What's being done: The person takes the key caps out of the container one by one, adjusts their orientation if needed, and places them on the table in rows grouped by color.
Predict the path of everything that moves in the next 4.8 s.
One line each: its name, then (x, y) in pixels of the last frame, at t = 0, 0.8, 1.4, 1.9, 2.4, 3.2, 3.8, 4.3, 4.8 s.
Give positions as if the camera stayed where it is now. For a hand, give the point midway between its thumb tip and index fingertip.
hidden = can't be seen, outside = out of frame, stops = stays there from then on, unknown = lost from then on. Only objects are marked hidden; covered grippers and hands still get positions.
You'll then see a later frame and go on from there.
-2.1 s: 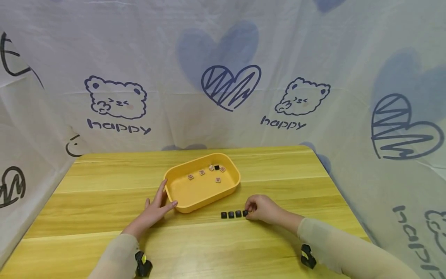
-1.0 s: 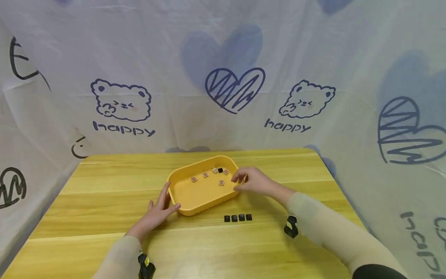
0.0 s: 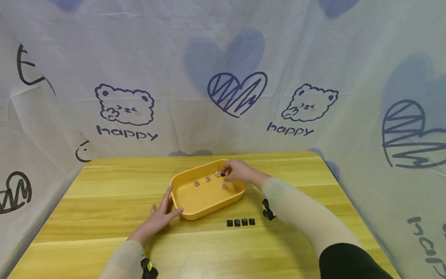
black key cap: (223, 174) (221, 176) (221, 182) (222, 186) (225, 186) (229, 186) (238, 188) (248, 192) (257, 203)
right hand: (221, 175) (218, 176) (218, 181) (220, 185) (219, 187) (226, 187) (236, 188) (244, 191) (253, 201)

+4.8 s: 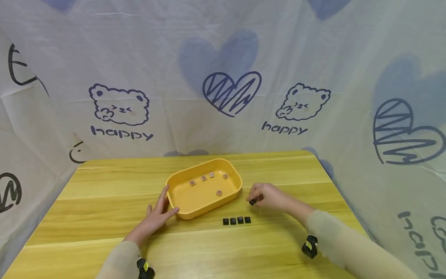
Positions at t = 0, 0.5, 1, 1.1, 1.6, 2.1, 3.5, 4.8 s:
black key cap: (252, 201) (254, 214) (254, 217) stops
right hand: (248, 199) (250, 211) (250, 215) (250, 215) (251, 215) (251, 213) (221, 186) (215, 192)

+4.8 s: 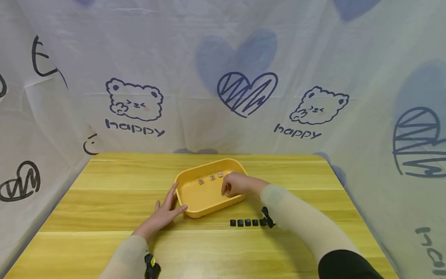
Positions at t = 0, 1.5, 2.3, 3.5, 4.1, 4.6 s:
pale pink key cap: (227, 194) (238, 193) (238, 212) (234, 228) stops
right hand: (224, 192) (235, 192) (236, 210) (232, 225) stops

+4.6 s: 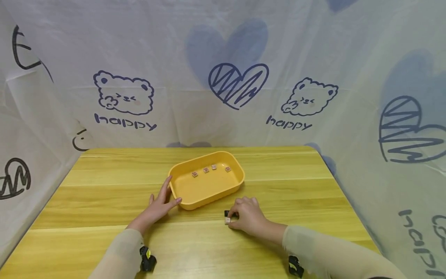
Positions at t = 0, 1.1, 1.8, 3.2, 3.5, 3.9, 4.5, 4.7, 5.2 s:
pale pink key cap: (227, 169) (227, 169) (227, 169) (226, 170) (226, 172) (228, 176) (231, 176) (234, 176) (238, 187)
right hand: (226, 218) (227, 179) (224, 170) (225, 168) (225, 171) (225, 174) (227, 175) (231, 175) (236, 185)

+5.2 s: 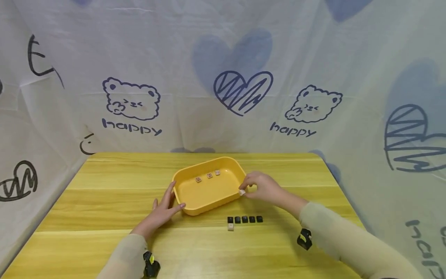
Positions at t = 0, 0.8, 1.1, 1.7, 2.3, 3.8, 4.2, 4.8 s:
pale pink key cap: (242, 192) (241, 216) (239, 221) (238, 227) stops
right hand: (239, 190) (238, 213) (237, 218) (237, 223) (237, 224) (225, 181) (220, 176) (216, 175)

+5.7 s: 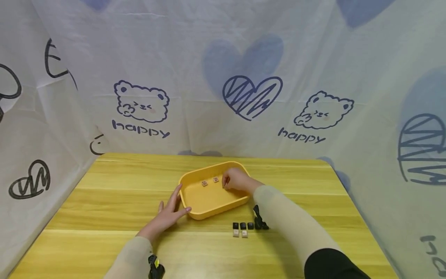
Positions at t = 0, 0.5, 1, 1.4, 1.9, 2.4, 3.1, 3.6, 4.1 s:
pale pink key cap: (225, 184) (227, 188) (232, 186) (239, 188) (248, 193) (251, 208) (254, 227) (253, 232) (253, 233)
right hand: (223, 185) (225, 187) (228, 185) (235, 186) (244, 192) (247, 206) (249, 224) (248, 229) (248, 230)

